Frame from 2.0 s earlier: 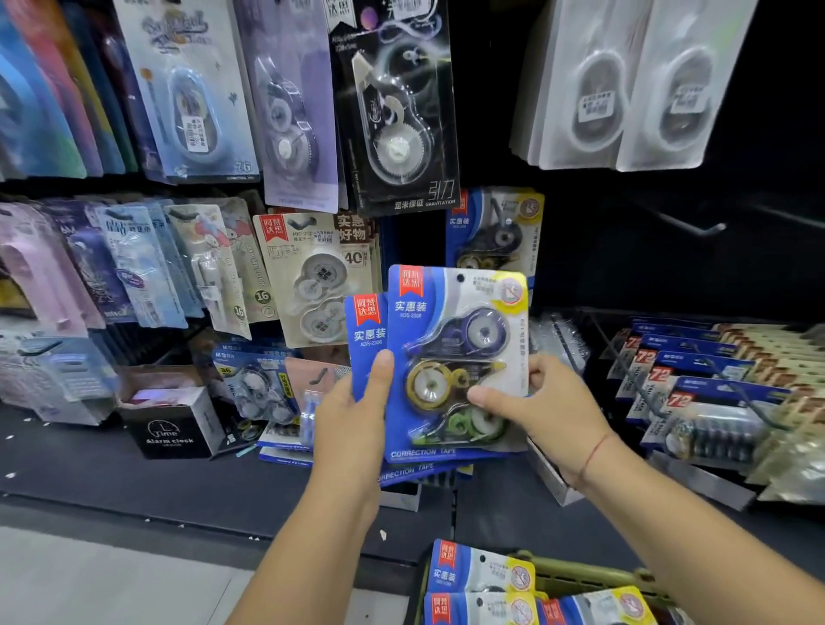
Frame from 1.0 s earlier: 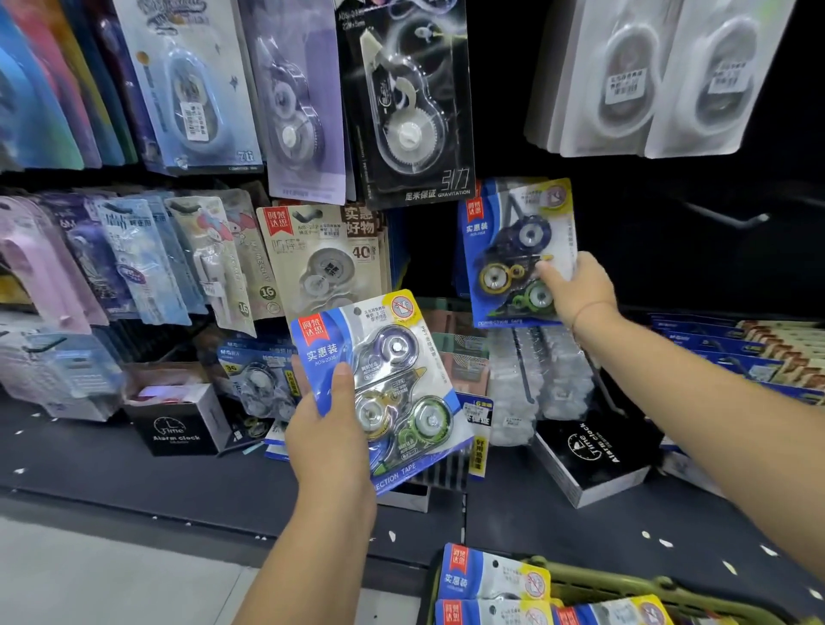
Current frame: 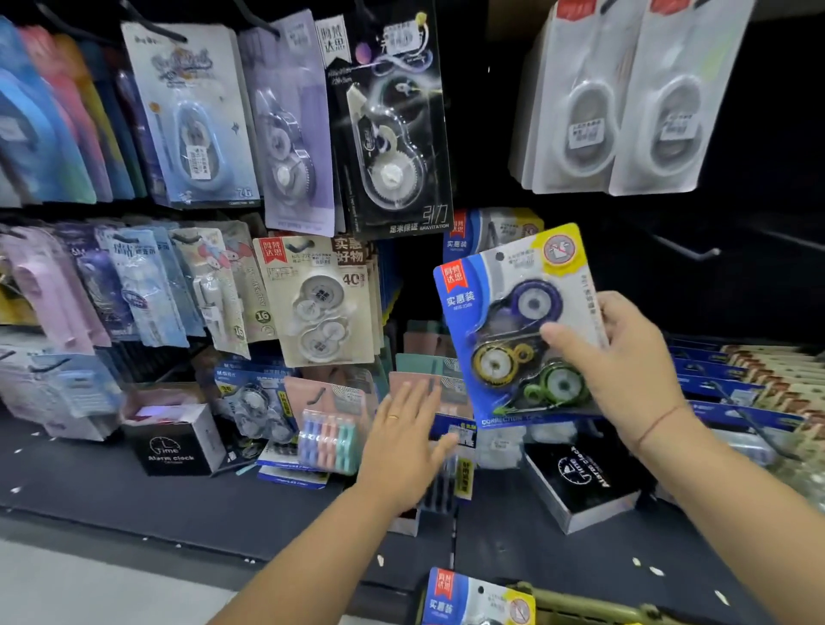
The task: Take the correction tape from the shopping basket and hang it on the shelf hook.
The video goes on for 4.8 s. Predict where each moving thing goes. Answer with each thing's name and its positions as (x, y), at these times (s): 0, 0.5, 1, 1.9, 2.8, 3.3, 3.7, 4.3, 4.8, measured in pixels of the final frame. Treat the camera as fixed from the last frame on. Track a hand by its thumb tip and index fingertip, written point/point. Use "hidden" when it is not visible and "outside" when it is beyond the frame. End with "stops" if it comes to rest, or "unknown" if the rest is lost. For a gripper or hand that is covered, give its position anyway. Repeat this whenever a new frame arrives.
blue correction tape pack: (522, 327) (517, 323) (494, 274) (494, 296) stops
blue correction tape pack: (480, 602) (480, 602) (480, 602) (480, 602) (622, 495) (530, 519) (519, 512) (519, 526) hidden
left hand: (453, 426)/(434, 377) (458, 442)/(440, 393) (458, 446)/(441, 395) outside outside/(620, 612) outside outside/(531, 620) outside/(529, 620) outside
right hand: (541, 323)/(557, 313) (536, 309)/(552, 308) (509, 272)/(536, 291) outside outside/(657, 619) outside outside outside outside

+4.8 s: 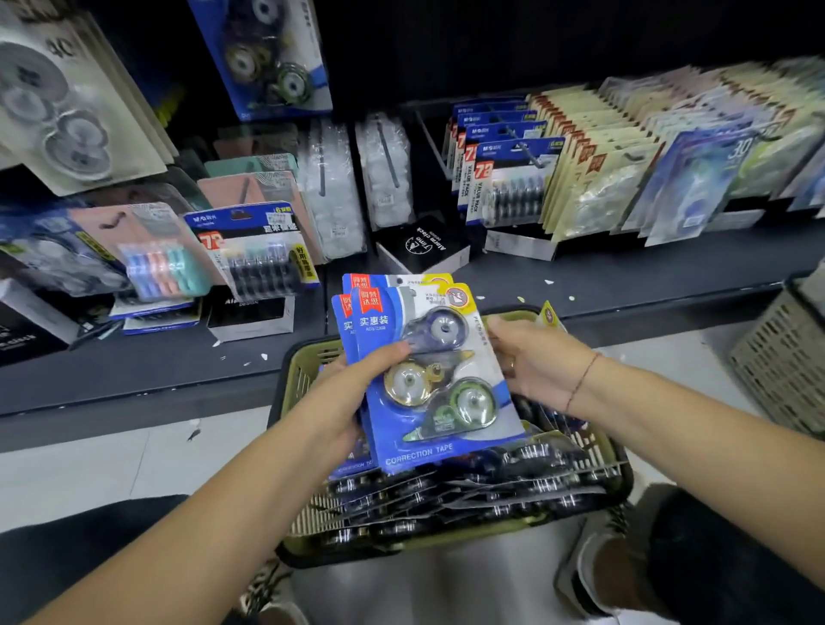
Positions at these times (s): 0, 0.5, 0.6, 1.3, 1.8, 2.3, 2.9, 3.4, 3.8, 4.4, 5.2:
blue correction tape pack: (351, 374) hidden hidden hidden hidden hidden hidden (47, 161) (155, 212) (134, 226) (153, 204)
blue correction tape pack: (432, 371) (363, 353) (356, 351) (164, 158) outside (11, 90) (64, 94) (51, 97) outside outside outside
blue correction tape pack: (516, 461) (495, 461) (502, 454) (423, 294) (250, 56) (261, 57) (242, 8) outside outside outside hidden
left hand: (414, 348)/(409, 345) (348, 327)/(339, 333) (341, 325)/(332, 329) (157, 159)/(155, 156) outside/(26, 92) (12, 116)/(69, 100) (82, 125)/(135, 125) (116, 145)/(146, 130) (131, 178)/(148, 188) (105, 190)/(112, 204) (134, 174)/(146, 185)
right hand: (476, 325)/(469, 338) (528, 466)/(513, 439) (542, 465)/(532, 447) (453, 257)/(453, 279) outside/(289, 16) outside/(314, 31) outside/(308, 4) (190, 154)/(227, 120) (217, 81)/(248, 47) (258, 44)/(263, 32) (171, 163)/(225, 180)

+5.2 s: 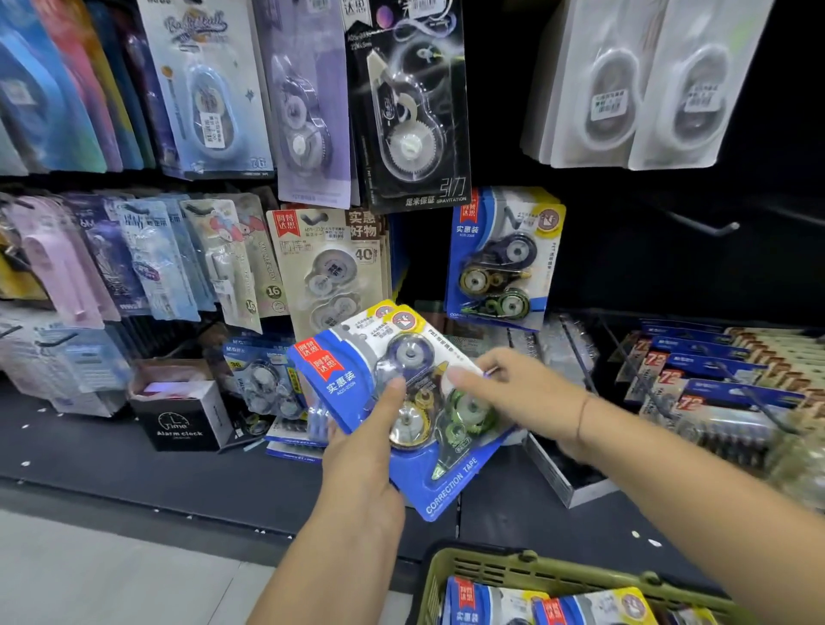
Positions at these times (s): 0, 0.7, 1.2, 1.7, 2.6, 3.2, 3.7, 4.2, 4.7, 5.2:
blue correction tape pack: (406, 402) (458, 342) (537, 298) (511, 266) (503, 201) hidden hidden hidden hidden hidden
blue correction tape pack: hidden (343, 322) (353, 378) (361, 382) (541, 293) (508, 267) (499, 286) stops
blue correction tape pack: hidden hidden hidden hidden (608, 616) (608, 616) (608, 616) outside outside outside
left hand: (404, 375)/(394, 373) (372, 362)/(389, 356) (341, 381)/(351, 383) (349, 381)/(353, 383) (467, 395)/(449, 370) (466, 423)/(448, 374) (462, 470)/(432, 425) outside/(395, 600) outside/(396, 599) (526, 612)/(471, 560)
right hand: (441, 375)/(470, 390) (480, 368)/(508, 348) (556, 312)/(566, 308) (520, 281)/(537, 294) (552, 291)/(564, 279) (532, 266)/(543, 295) (564, 412)/(579, 416) outside outside outside/(631, 609)

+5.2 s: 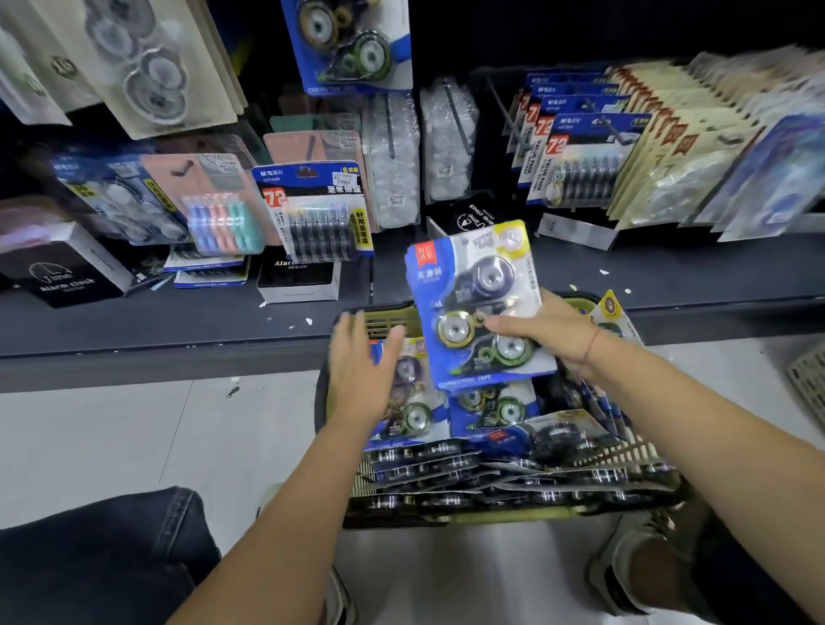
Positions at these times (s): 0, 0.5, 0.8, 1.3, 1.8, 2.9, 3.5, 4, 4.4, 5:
blue correction tape pack: (480, 305) (415, 325) (387, 329) (260, 138) (101, 27) (170, 12) outside outside outside outside
blue correction tape pack: (535, 436) (535, 436) (536, 437) (497, 254) outside outside outside outside hidden hidden
blue correction tape pack: hidden hidden hidden hidden hidden hidden (135, 72) (160, 125) (138, 117) (204, 77)
left hand: (403, 324)/(366, 309) (402, 333)/(392, 330) (370, 329)/(369, 331) (228, 151)/(248, 150) (94, 66)/(132, 61) (206, 73)/(199, 82) (171, 69)/(194, 95) (138, 105)/(142, 149) (116, 99)/(121, 136) (189, 66)/(184, 93)
right hand: (483, 326)/(483, 303) (531, 438)/(515, 396) (555, 424)/(538, 417) (514, 209)/(515, 203) outside outside (262, 58)/(324, 60) outside outside/(379, 14) (245, 80)/(280, 60)

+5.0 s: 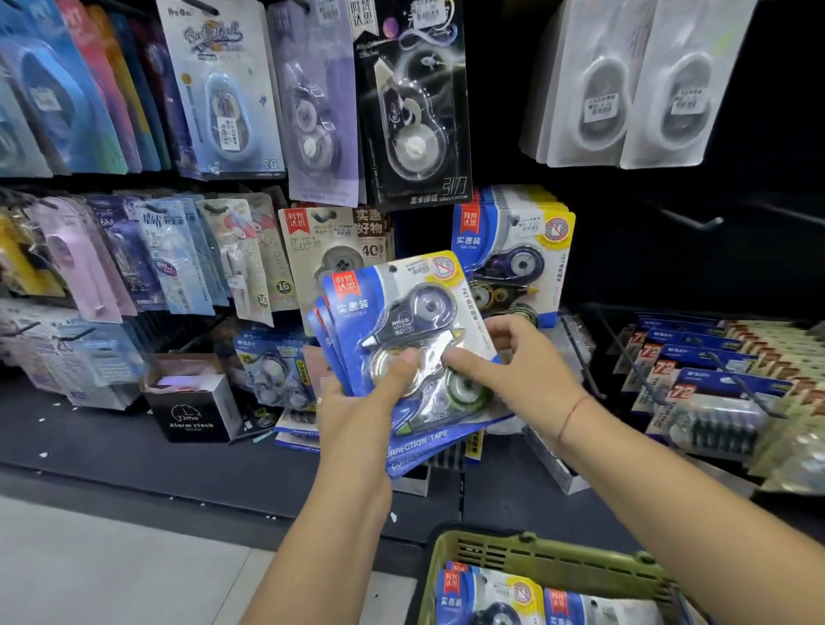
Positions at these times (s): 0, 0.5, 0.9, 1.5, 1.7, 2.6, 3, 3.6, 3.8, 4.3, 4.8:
blue correction tape pack: (412, 345) (456, 348) (527, 288) (526, 296) (513, 286) (512, 214) hidden hidden hidden hidden hidden
blue correction tape pack: hidden (359, 358) (367, 384) (362, 384) (376, 383) (502, 318) (525, 299) (511, 285) (513, 285) (513, 285) hidden
blue correction tape pack: hidden hidden hidden hidden hidden (374, 379) (365, 379) (374, 378) (407, 373) (538, 301) (517, 293)
left hand: (420, 355)/(384, 342) (386, 359)/(392, 353) (345, 364)/(345, 372) (338, 363)/(337, 372) (351, 360)/(352, 367) (341, 362)/(359, 364) (323, 362)/(342, 372) (328, 361)/(347, 367) (357, 352)/(364, 353) (448, 373)/(440, 363) (462, 422)/(443, 371)
right hand: (442, 350)/(467, 332) (476, 351)/(499, 339) (542, 300)/(563, 285) (549, 298)/(566, 297) (531, 293)/(546, 309) (498, 321)/(538, 308) (540, 283)/(556, 283) (527, 296)/(542, 306) (540, 305)/(563, 308) (545, 267)/(565, 265) (533, 260)/(553, 268)

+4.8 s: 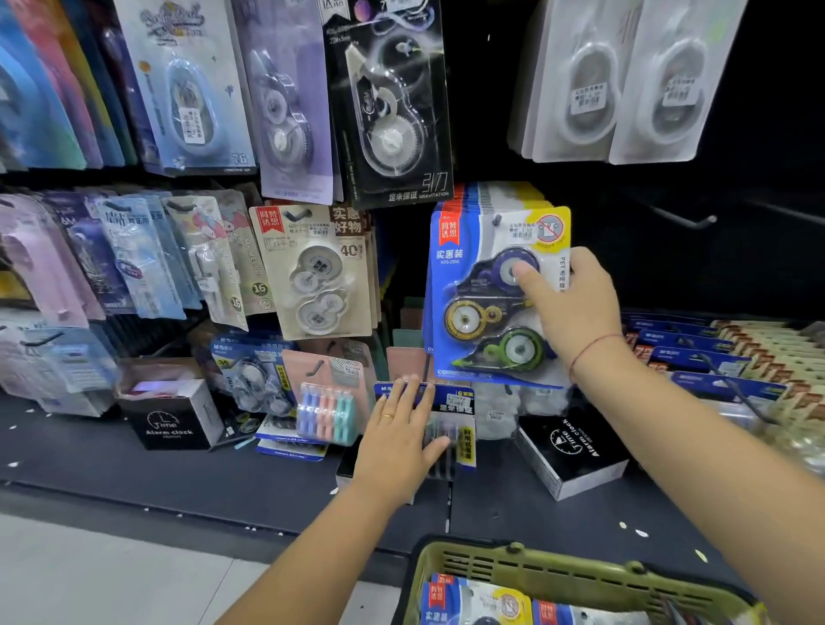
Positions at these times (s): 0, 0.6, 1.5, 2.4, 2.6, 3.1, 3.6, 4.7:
blue correction tape pack: (500, 296) (480, 295) stops
stack of blue correction tape packs: hidden outside outside outside outside outside (522, 534) (584, 491)
left hand: (446, 430)/(427, 377) (436, 559)/(400, 519) (409, 602)/(398, 617) (483, 552)/(493, 552) outside/(585, 617) (512, 590)/(521, 571) (486, 493)/(493, 485) (536, 459)/(534, 433)
right hand: (517, 261)/(539, 269) (570, 548)/(588, 570) outside outside outside outside outside (788, 570)/(799, 606)

